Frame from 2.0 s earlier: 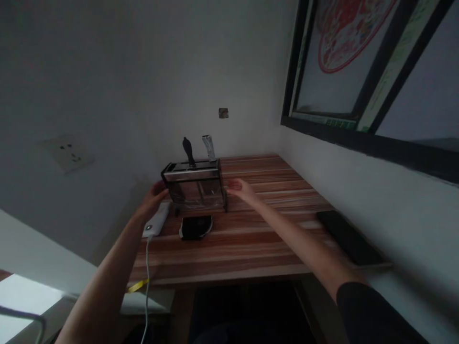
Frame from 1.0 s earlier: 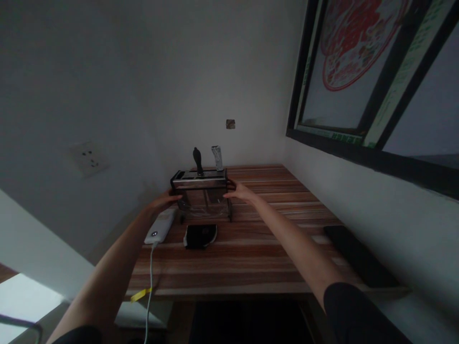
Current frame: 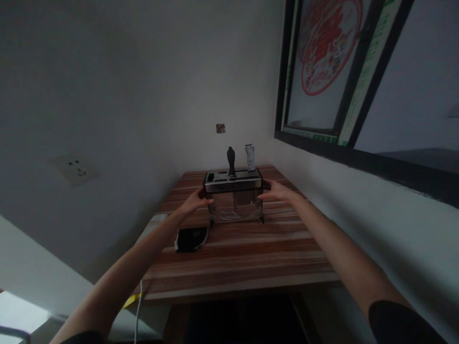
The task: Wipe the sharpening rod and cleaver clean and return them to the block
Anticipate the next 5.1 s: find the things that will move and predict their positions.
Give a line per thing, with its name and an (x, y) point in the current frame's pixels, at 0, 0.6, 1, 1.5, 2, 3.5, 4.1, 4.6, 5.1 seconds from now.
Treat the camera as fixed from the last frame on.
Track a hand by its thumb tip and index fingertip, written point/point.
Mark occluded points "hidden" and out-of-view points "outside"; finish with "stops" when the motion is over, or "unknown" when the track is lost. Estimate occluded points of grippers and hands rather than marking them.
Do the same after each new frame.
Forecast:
black cloth with white edging: (191, 239) (191, 239) (191, 239) (191, 239) (191, 239) (227, 246) (242, 244) stops
left hand: (214, 201)/(214, 187) (216, 204)/(216, 190) (216, 203)/(217, 191) (216, 205)/(214, 188) (190, 222)/(192, 216) (216, 238)/(219, 235) (228, 236)/(233, 231) (201, 215)/(204, 215) (201, 214)/(204, 218)
right hand: (259, 198)/(252, 182) (260, 201)/(252, 184) (261, 202)/(254, 186) (261, 201)/(256, 185) (263, 217)/(263, 220) (236, 234)/(236, 227) (248, 233)/(248, 231) (266, 214)/(265, 220) (271, 206)/(270, 216)

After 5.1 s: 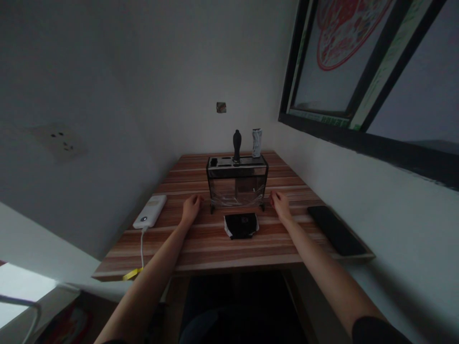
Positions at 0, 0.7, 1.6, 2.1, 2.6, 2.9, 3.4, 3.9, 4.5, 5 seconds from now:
sharpening rod with black handle: (237, 159) (237, 159) (237, 159) (237, 162) (236, 158) (236, 149) (232, 120) (224, 120) (247, 199) (240, 208)
left hand: (200, 196)/(204, 201) (200, 195)/(203, 199) (237, 150)/(242, 151) (241, 151)/(240, 155) (239, 147)/(234, 153) (242, 132)/(234, 139) (239, 89)/(218, 88) (200, 118)/(191, 121) (241, 240)/(242, 243) (238, 253)/(240, 249)
right hand: (272, 191)/(270, 200) (273, 190)/(272, 200) (266, 196)/(265, 205) (264, 196)/(264, 206) (264, 196)/(264, 206) (264, 195)/(264, 206) (261, 198)/(261, 208) (254, 205)/(255, 214) (249, 222)/(245, 218) (250, 220)/(254, 213)

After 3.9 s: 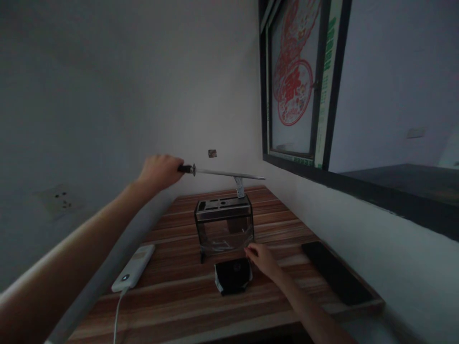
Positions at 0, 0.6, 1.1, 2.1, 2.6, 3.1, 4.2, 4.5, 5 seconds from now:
sharpening rod with black handle: (208, 172) (232, 244) (227, 255) (240, 267) (239, 270) (240, 273) (241, 269) (246, 272) (254, 271)
black cloth with white edging: (233, 275) (226, 275) (236, 274) (232, 279) (233, 275) hidden (229, 289) (233, 292) (241, 288)
left hand: (187, 173)/(179, 175) (224, 296)/(229, 301) (223, 315)/(227, 310) (234, 326)/(236, 321) (235, 324)/(237, 321) (234, 331)/(234, 343) (236, 330)/(238, 343) (240, 331)/(242, 337) (244, 334)/(245, 334)
right hand: (245, 249)/(247, 260) (240, 271)/(236, 265) (242, 268)/(246, 258) (243, 273)/(247, 265) (246, 275)/(249, 262) unknown

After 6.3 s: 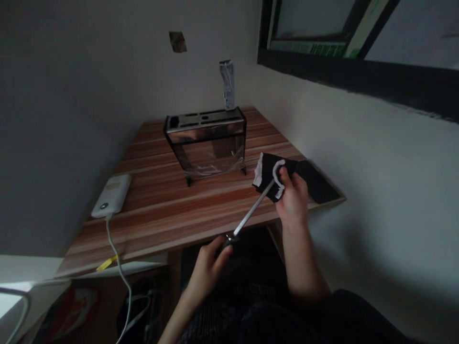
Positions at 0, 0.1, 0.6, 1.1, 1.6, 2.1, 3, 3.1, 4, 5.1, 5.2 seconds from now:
sharpening rod with black handle: (247, 216) (247, 215) (243, 184) (236, 188) (236, 190) (240, 210) (247, 220) (248, 219) (245, 173) (238, 189) (240, 187)
black cloth with white edging: (271, 175) (267, 176) (231, 201) (226, 203) (227, 206) (241, 199) (277, 176) (277, 175) (234, 187) (242, 174) (245, 171)
left hand: (231, 245)/(231, 253) (232, 245)/(232, 255) (228, 226)/(231, 235) (225, 227)/(229, 236) (223, 233)/(228, 239) (227, 239)/(232, 245) (228, 249)/(231, 256) (229, 248)/(231, 255) (230, 207)/(232, 216) (232, 209)/(234, 209) (232, 209)/(235, 209)
right hand: (281, 167)/(276, 168) (274, 170)/(269, 171) (225, 208)/(228, 191) (219, 215)/(221, 196) (220, 215)/(223, 199) (236, 203)/(238, 190) (286, 168)/(283, 165) (288, 166)/(285, 165) (228, 192)/(231, 183) (238, 174)/(240, 168) (241, 171)/(243, 165)

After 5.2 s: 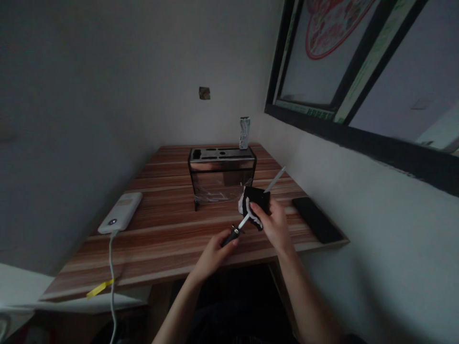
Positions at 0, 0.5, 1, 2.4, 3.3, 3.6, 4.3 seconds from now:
sharpening rod with black handle: (247, 218) (250, 218) (251, 217) (251, 201) (250, 219) (251, 219) (241, 213)
black cloth with white edging: (255, 204) (276, 185) (279, 180) (242, 213) (281, 181) (282, 181) (242, 209)
right hand: (252, 203)/(252, 197) (278, 181)/(275, 178) (285, 176)/(278, 176) (236, 216)/(240, 205) (280, 177)/(279, 173) (286, 176)/(280, 179) (238, 211)/(240, 203)

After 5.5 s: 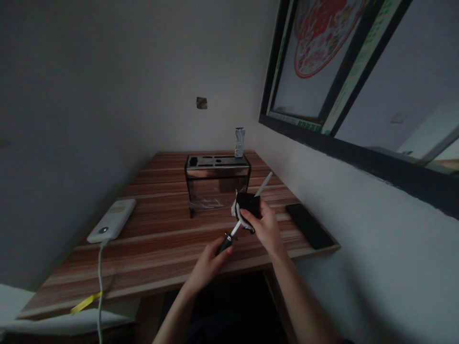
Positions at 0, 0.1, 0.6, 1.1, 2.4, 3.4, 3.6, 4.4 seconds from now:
sharpening rod with black handle: (239, 224) (242, 222) (245, 224) (245, 223) (239, 212) (241, 221) (243, 221) (245, 223)
black cloth with white edging: (247, 207) (251, 203) (270, 187) (271, 185) (230, 224) (251, 202) (261, 194) hidden
right hand: (241, 210)/(244, 202) (246, 205)/(248, 197) (268, 186)/(268, 181) (276, 180)/(269, 184) (224, 230)/(229, 215) (248, 203)/(249, 197) (258, 192)/(259, 187) unknown

